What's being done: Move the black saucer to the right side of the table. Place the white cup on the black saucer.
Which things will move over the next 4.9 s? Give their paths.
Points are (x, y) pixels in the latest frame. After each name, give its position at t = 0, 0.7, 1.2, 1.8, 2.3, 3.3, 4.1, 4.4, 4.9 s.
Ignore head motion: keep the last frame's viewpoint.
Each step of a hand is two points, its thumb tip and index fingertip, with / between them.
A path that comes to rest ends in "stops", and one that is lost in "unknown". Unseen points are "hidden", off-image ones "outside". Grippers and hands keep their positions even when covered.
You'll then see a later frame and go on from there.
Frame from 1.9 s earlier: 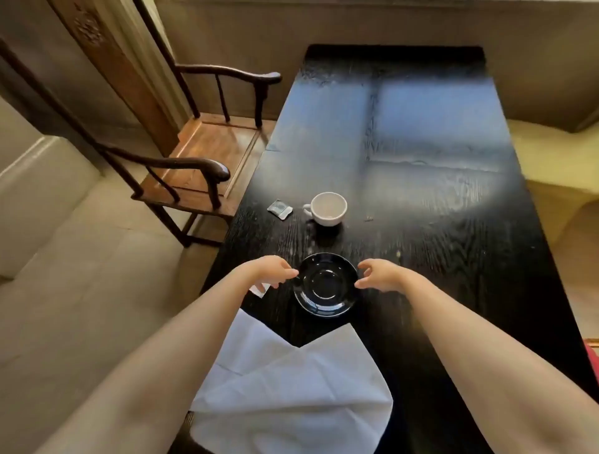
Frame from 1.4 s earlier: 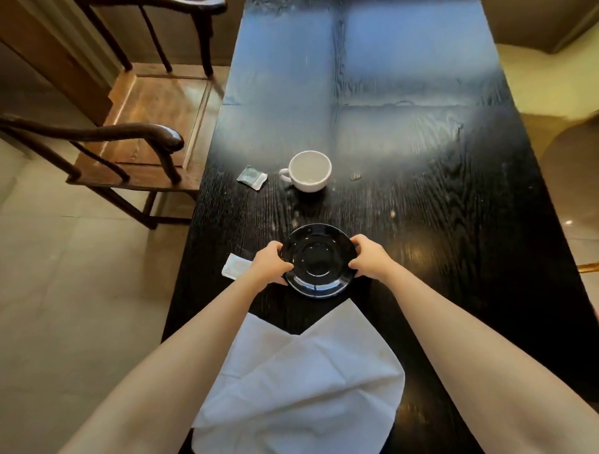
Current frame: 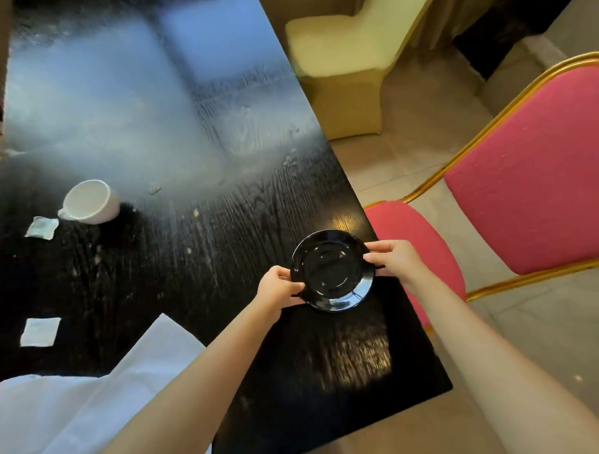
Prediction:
black saucer: (332, 271) (348, 270) stops
white cup: (91, 202) (91, 202) (91, 202) (91, 202) (91, 202) (93, 202) (203, 191) (283, 213) (346, 258)
left hand: (302, 286)/(296, 276) (319, 285)/(312, 276) (318, 283)/(309, 273) (184, 264)/(181, 264) (72, 275)/(70, 268) (70, 215)/(75, 207) (175, 187)/(173, 183) (258, 199)/(257, 196) (323, 237)/(322, 233)
right hand: (365, 260)/(361, 248) (382, 260)/(375, 248) (378, 256)/(373, 245) (283, 228)/(280, 212) (141, 231)/(148, 199) (100, 225)/(98, 189) (191, 220)/(219, 177) (266, 241)/(302, 205) (325, 281)/(365, 256)

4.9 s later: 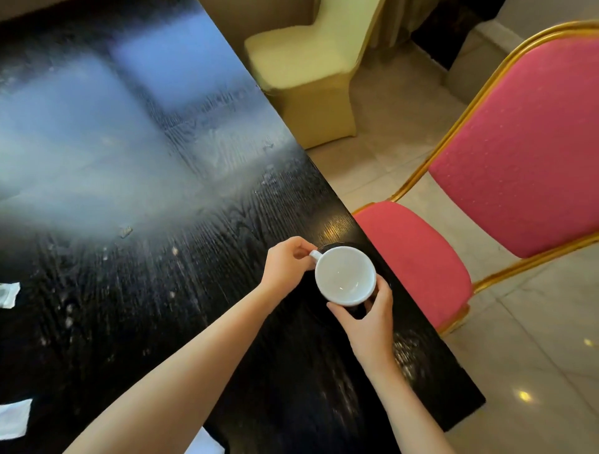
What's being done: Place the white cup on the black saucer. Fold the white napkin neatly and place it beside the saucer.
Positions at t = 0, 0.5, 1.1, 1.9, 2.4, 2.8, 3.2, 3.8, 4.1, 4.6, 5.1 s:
white cloth napkin: (203, 444) (203, 444) (203, 444) (203, 444) (203, 435) (211, 420) (165, 402) (43, 233) outside (181, 282) (209, 309)
left hand: (317, 256)/(315, 252) (324, 256)/(325, 250) (297, 250)/(323, 226) (58, 394)/(65, 364) outside outside outside unknown
right hand: (326, 305)/(366, 271) (331, 308)/(373, 276) (372, 313)/(381, 265) (170, 361)/(179, 322) outside/(107, 452) outside (17, 440)/(29, 453) outside outside (268, 374)/(257, 361) (302, 413)/(295, 403)

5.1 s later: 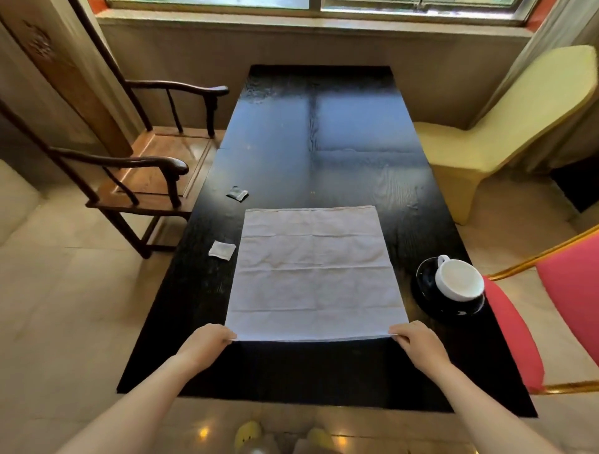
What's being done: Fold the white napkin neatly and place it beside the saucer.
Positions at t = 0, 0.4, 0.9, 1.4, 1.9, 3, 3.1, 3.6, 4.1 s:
left hand: (227, 338)/(227, 351) (231, 295)/(233, 292) (241, 207)/(240, 209) (246, 210)/(249, 217) (244, 209)/(243, 215) (276, 229)/(269, 216) (268, 230)/(262, 217) (290, 244)/(284, 228) (270, 254)/(262, 237)
right hand: (396, 336)/(389, 332) (395, 302)/(406, 312) (385, 204)/(386, 209) (377, 204)/(374, 211) (373, 204)/(373, 209) (327, 225)/(330, 212) (334, 225)/(338, 212) (295, 253)/(296, 236) (344, 255)/(350, 236)

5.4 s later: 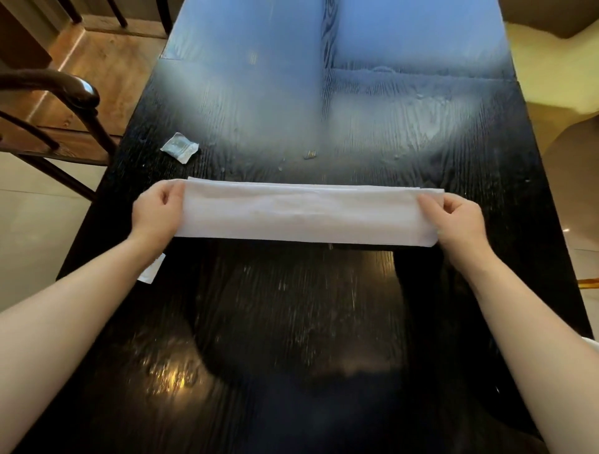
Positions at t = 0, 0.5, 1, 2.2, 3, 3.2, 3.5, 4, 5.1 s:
white cloth napkin: (307, 212) (304, 207) (302, 207) (302, 207) (298, 181) (301, 194) (311, 204) (315, 215) (283, 214)
left hand: (177, 185)/(184, 184) (197, 174)/(188, 182) (196, 172)/(182, 176) (237, 233)/(239, 192) (171, 153)/(181, 155) (179, 156)/(186, 175) (192, 178)/(191, 198) (201, 194)/(192, 194) (307, 214)/(304, 183)
right hand: (420, 198)/(419, 217) (415, 179)/(422, 193) (423, 190)/(429, 186) (360, 229)/(371, 186) (427, 172)/(424, 175) (426, 169)/(419, 188) (433, 185)/(438, 200) (438, 192)/(437, 205) (332, 233)/(327, 200)

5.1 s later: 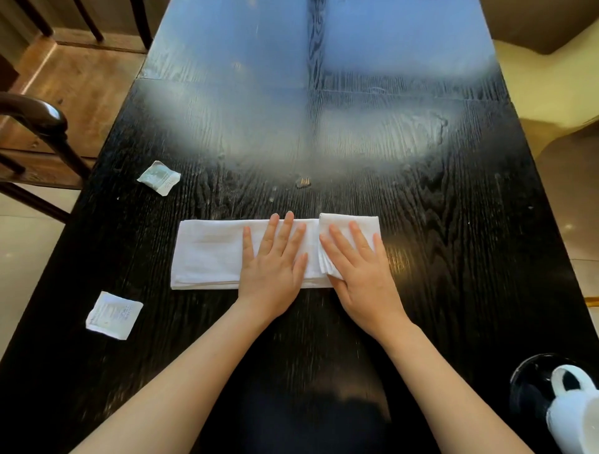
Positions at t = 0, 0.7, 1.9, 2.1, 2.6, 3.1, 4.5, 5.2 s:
white cloth napkin: (276, 253) (276, 253) (281, 267) (295, 283) (315, 304) (310, 308) (343, 323) (348, 333)
left hand: (303, 253)/(298, 218) (344, 253)/(336, 214) (208, 230)/(201, 231) (236, 239)/(230, 229) (310, 314)/(303, 283) (312, 318)/(288, 288) (357, 369)/(363, 331) (341, 312)/(313, 275)
right hand: (330, 272)/(324, 235) (345, 244)/(343, 211) (328, 296)/(349, 256) (324, 308)/(350, 266) (346, 318)/(358, 283) (310, 289)/(303, 251) (383, 305)/(374, 298) (379, 317)/(374, 303)

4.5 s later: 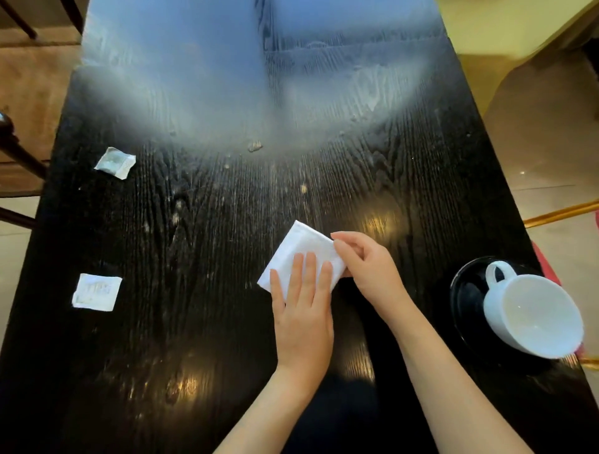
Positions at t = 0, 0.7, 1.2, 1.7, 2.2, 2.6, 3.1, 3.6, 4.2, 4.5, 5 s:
white cloth napkin: (301, 261) (309, 271) (309, 255) (283, 264) (321, 216) (454, 168) (479, 197) (471, 202) (475, 206) stops
left hand: (320, 298)/(323, 267) (303, 255)/(274, 228) (306, 237)/(298, 226) (257, 233)/(266, 256) (289, 180)/(297, 202) (414, 133)/(410, 156) (456, 166)/(442, 185) (452, 210)/(432, 189) (440, 197)/(412, 176) (362, 212)/(340, 198) (154, 346)/(151, 304)
right hand: (336, 241)/(328, 237) (337, 253)/(332, 243) (327, 224)/(324, 239) (311, 226)/(309, 253) (357, 173)/(351, 201) (496, 121)/(477, 157) (506, 166)/(494, 189) (497, 204)/(486, 192) (515, 190)/(513, 164) (441, 194)/(439, 172) (186, 272)/(196, 249)

